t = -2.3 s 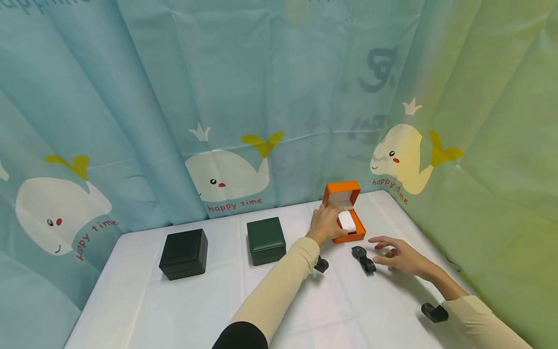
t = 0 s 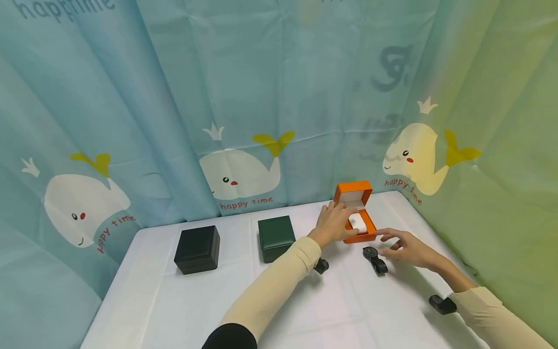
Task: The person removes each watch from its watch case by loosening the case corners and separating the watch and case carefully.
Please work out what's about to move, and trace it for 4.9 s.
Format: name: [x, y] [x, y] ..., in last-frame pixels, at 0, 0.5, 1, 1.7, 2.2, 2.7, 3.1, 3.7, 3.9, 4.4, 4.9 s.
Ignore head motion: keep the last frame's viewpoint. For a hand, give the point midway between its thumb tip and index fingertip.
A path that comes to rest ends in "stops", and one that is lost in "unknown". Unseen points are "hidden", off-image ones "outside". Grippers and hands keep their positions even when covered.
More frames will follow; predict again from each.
left hand: [360, 222] [354, 228] [343, 230] [325, 227] [308, 225] [289, 226] [279, 227] [265, 232] [263, 234] [259, 236] [260, 239]
right hand: [378, 244] [376, 241] [369, 240] [357, 233] [340, 229] [317, 230] [303, 230] [289, 234] [285, 235] [279, 235] [279, 235]

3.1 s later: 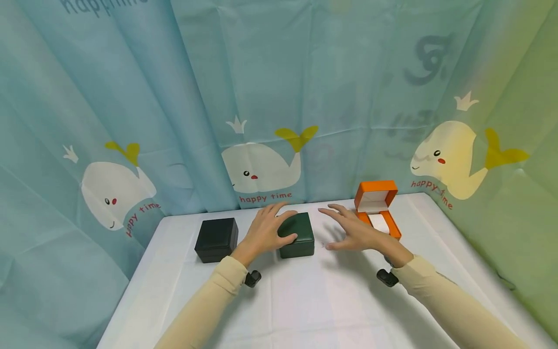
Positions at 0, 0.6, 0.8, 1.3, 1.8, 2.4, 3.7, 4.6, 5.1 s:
left hand: [297, 224] [283, 228] [281, 230] [277, 231] [278, 235] [279, 239] stops
right hand: [322, 229] [307, 231] [303, 232] [297, 232] stops

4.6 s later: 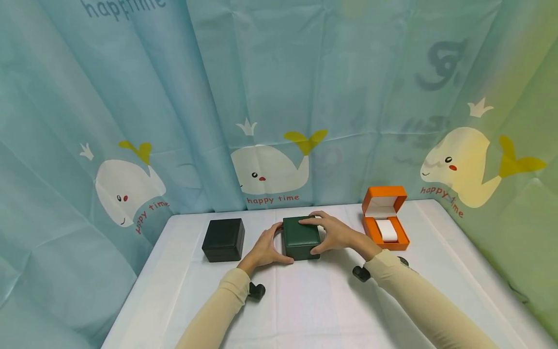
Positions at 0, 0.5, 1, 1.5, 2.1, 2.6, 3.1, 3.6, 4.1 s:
right hand: [305, 239] [304, 236] [306, 230] [305, 221] [307, 205] [308, 202] [307, 203] [312, 200] [317, 208]

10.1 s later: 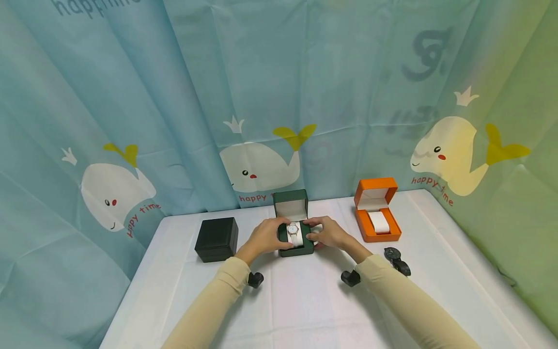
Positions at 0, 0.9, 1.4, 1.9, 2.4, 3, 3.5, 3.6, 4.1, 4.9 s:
white wristwatch: [293, 230] [293, 229] [294, 229] [295, 224] [291, 217] [292, 222] [291, 224] [292, 224] [290, 224] [296, 224]
white watch cushion: [295, 235] [295, 235] [295, 234] [295, 230] [292, 223] [293, 228] [292, 229] [292, 229] [291, 230] [296, 230]
left hand: [292, 236] [292, 235] [292, 235] [293, 230] [290, 224] [290, 228] [289, 230] [289, 231] [287, 231] [293, 231]

